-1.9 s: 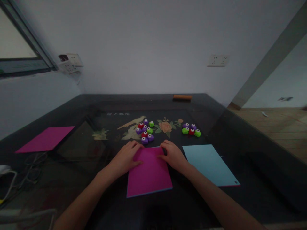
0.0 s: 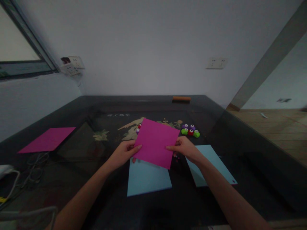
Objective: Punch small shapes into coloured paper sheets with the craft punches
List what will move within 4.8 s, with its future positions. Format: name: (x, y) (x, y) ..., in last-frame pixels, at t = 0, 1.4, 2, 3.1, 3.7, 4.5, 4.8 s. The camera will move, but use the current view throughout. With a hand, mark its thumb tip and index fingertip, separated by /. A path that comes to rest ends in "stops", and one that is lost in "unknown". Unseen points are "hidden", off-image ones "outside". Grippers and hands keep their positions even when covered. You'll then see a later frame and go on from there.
magenta paper sheet: (156, 143) (185, 126) (188, 124) (190, 122) (188, 122) stops
purple craft punch: (138, 131) (138, 131) (139, 122) (172, 146) (174, 149) stops
left hand: (144, 146)/(140, 153) (140, 131)/(138, 130) (144, 123)/(141, 119) (177, 149)/(173, 144) (177, 151)/(175, 146) (178, 151)/(176, 147) (177, 152)/(176, 149)
right hand: (165, 148)/(168, 151) (187, 136)/(189, 135) (189, 136)/(190, 136) (191, 135)/(191, 133) (188, 137)/(188, 138) (188, 138)/(188, 137) (186, 139)/(187, 139)

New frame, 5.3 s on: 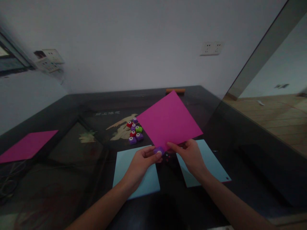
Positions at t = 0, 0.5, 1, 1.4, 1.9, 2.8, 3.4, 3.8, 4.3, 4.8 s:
right hand: (167, 142)/(169, 142) (165, 144)/(168, 149) stops

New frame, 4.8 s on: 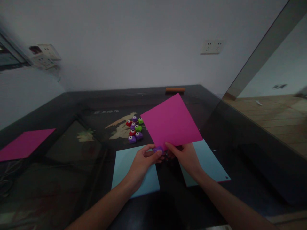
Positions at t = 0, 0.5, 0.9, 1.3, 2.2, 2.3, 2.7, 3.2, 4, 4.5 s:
magenta paper sheet: (171, 123) (171, 123) (171, 124) (171, 124) (172, 124) (172, 124) (172, 124) (173, 123) (172, 122) (177, 120)

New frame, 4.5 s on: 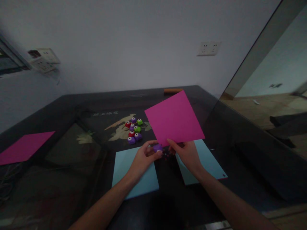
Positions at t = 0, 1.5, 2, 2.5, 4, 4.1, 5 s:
magenta paper sheet: (174, 120) (214, 106) (222, 103) (223, 103) (201, 108) (190, 112) (174, 124)
purple craft punch: (158, 149) (161, 131) (165, 127) (169, 123) hidden hidden hidden
left hand: (163, 152)/(159, 143) (167, 131)/(165, 128) unknown
right hand: (168, 139)/(170, 147) (198, 121)/(195, 130) (204, 118)/(200, 127) (204, 118)/(200, 127) (189, 125)/(189, 132) (184, 129)/(186, 135) (186, 130)/(185, 131)

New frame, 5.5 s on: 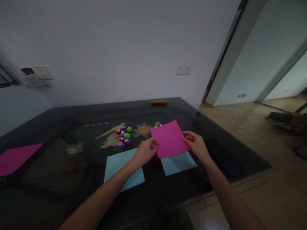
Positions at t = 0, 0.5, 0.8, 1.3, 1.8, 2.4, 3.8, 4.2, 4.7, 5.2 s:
magenta paper sheet: (169, 139) (176, 154) (175, 155) stops
left hand: (158, 148)/(159, 146) (164, 162)/(166, 158) (164, 162)/(164, 160) (164, 164)/(165, 164) (164, 165)/(166, 164) (161, 153)/(158, 145) (111, 150)/(116, 148) (114, 168)/(115, 152) (114, 168)/(116, 155) (111, 159)/(114, 157)
right hand: (181, 138)/(181, 133) (188, 151)/(187, 147) (188, 152)/(186, 149) (187, 152)/(186, 150) (188, 152)/(187, 151) (193, 146)/(191, 143) (164, 142)/(162, 141) (131, 164)/(132, 147) (132, 163)/(132, 150) (133, 157)/(132, 153)

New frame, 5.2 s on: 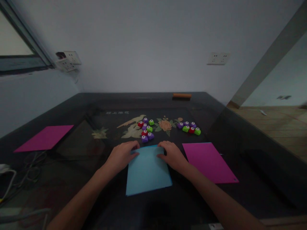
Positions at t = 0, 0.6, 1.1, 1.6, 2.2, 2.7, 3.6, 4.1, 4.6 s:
light blue paper sheet: (148, 168) (148, 157) (151, 150) (139, 131) (125, 123) (125, 124) (139, 130) (147, 136) (147, 136)
purple craft punch: (151, 136) (151, 136) (151, 136) (151, 136) (151, 136) (150, 135) (179, 142) (181, 143) (183, 142)
left hand: (137, 153)/(139, 151) (136, 142)/(133, 142) (146, 158)/(143, 155) (137, 141)/(132, 149) (131, 136)/(128, 136) (131, 136)/(128, 138) (142, 143)/(138, 149) (148, 148)/(142, 160) (150, 150)/(146, 166)
right hand: (159, 155)/(157, 150) (158, 151)/(156, 150) (162, 143)/(160, 143) (167, 133)/(165, 141) (158, 138)/(156, 136) (150, 138)/(148, 133) (178, 146)/(178, 139) (184, 144)/(183, 139) (185, 139)/(180, 139)

